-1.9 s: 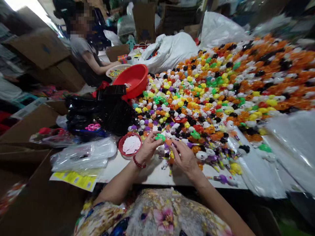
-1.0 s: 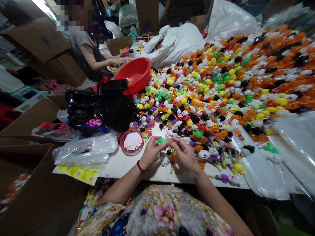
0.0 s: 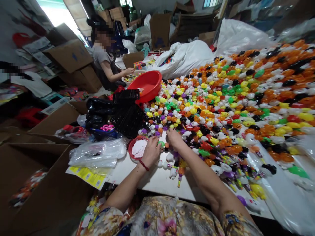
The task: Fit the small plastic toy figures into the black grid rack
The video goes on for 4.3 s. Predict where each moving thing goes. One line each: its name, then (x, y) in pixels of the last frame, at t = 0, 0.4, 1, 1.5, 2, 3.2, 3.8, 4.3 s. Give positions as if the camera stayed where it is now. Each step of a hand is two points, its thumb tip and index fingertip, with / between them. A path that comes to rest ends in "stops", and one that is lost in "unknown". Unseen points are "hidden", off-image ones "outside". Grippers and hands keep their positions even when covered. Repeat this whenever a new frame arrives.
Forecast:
black-headed toy figure: hidden (180, 129) (188, 160) (186, 150) hidden hidden hidden hidden
green-headed black toy figure: hidden hidden hidden (172, 135) (180, 157) (198, 174) (202, 149) (205, 149)
bunch of colorful toy figures: (198, 167) (198, 167) (198, 167) (198, 167) (198, 167) (196, 162) (204, 142) (206, 141)
left hand: (160, 143)/(161, 141) (159, 123)/(159, 117) (172, 110)/(171, 107) (175, 134)/(169, 133) (182, 156)/(175, 154) (185, 180)/(179, 157) (199, 155)/(198, 139) (201, 155)/(194, 141)
right hand: (169, 137)/(165, 135) (178, 132)/(177, 131) (191, 159)/(185, 156) (187, 156)/(184, 146) (190, 167)/(184, 156) (207, 179)/(206, 174) (214, 154)/(210, 149) unknown

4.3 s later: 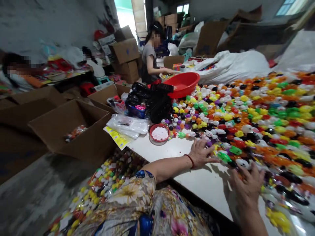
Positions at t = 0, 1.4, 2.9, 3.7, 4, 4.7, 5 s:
black grid rack: hidden (175, 161) (185, 165) (190, 172) stops
green-headed black toy figure: (225, 158) (218, 173) (202, 169) (201, 155) (207, 156) (202, 156) (198, 154)
bunch of colorful toy figures: (229, 151) (218, 152) stops
left hand: (219, 163)/(215, 147) (174, 168)/(169, 166) (182, 179)/(186, 174) (167, 161)/(169, 159) (173, 162)/(175, 160) (167, 155)/(167, 159) (173, 158)/(174, 159)

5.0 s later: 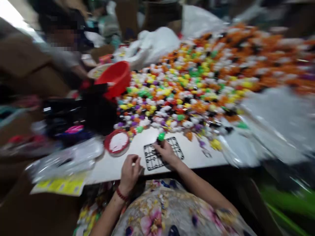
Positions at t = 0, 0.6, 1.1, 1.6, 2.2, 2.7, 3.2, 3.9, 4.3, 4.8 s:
black grid rack: (163, 153) (169, 157) (167, 155) (167, 155) (166, 152) (167, 151) (165, 151) (166, 152) (165, 153) (168, 152)
green-headed black toy figure: (161, 138) (230, 180) (235, 190) (239, 200) (157, 162) (152, 158) (145, 163) (143, 162) (143, 162) (146, 161)
white-headed purple toy figure: (204, 148) (204, 148) (204, 148) (204, 148) (204, 148) (204, 148) (204, 148) (205, 147) (195, 151) (154, 149)
left hand: (139, 159)/(140, 160) (179, 176)/(194, 179) (167, 180)/(173, 179) (151, 168)/(153, 162) (151, 168)/(150, 150) (150, 165)/(151, 148) (149, 165)/(150, 149) (150, 164)/(149, 163) (150, 163)/(149, 164) (148, 162)/(146, 166)
right hand: (153, 145)/(156, 146) (227, 189)/(219, 192) unknown

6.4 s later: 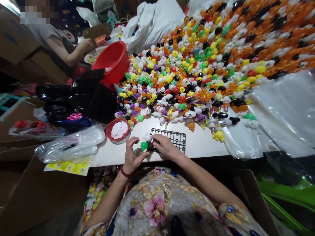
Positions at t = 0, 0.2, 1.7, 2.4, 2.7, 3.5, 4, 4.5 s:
white-headed toy figure: hidden (174, 115) (150, 132) hidden hidden hidden (153, 131) (153, 131)
pink-headed purple toy figure: hidden hidden (162, 123) (161, 121) (161, 121) (156, 122) (153, 123) (155, 120)
left hand: (147, 151)/(138, 138) (152, 152)/(149, 134) unknown
right hand: (154, 141)/(149, 139) (168, 123)/(164, 122) (153, 138)/(151, 135) (169, 118)/(166, 118) (167, 120)/(165, 117) (153, 128)/(153, 128) (155, 128)/(153, 127) (155, 127)/(154, 125)

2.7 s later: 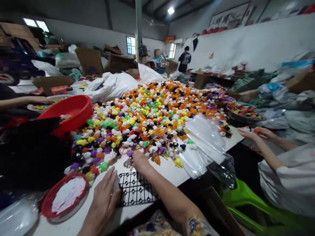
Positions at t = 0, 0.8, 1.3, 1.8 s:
pink-headed purple toy figure: (128, 161) (123, 163) (120, 166) (122, 162)
right hand: (134, 158)/(131, 156) (120, 171)/(120, 172) (122, 171)/(120, 170) (122, 170)/(121, 168)

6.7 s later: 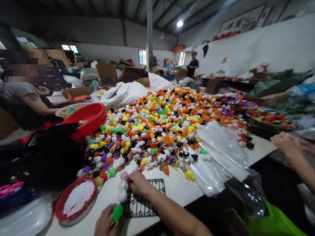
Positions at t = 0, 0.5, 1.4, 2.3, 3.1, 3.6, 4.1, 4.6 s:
pink-headed purple toy figure: (125, 176) (113, 176) stops
white-headed purple toy figure: hidden hidden (144, 185) (130, 202) (125, 200) (125, 203) (126, 205) (124, 201)
white-headed toy figure: hidden hidden hidden hidden (160, 155) (128, 186) (125, 190) (125, 189)
right hand: (130, 183)/(127, 184) (152, 175)/(149, 177) (134, 197)/(136, 196) (130, 209)/(128, 210) (164, 157)/(162, 156) (128, 197)/(125, 197) (131, 199)/(125, 199) (151, 174)/(146, 172)

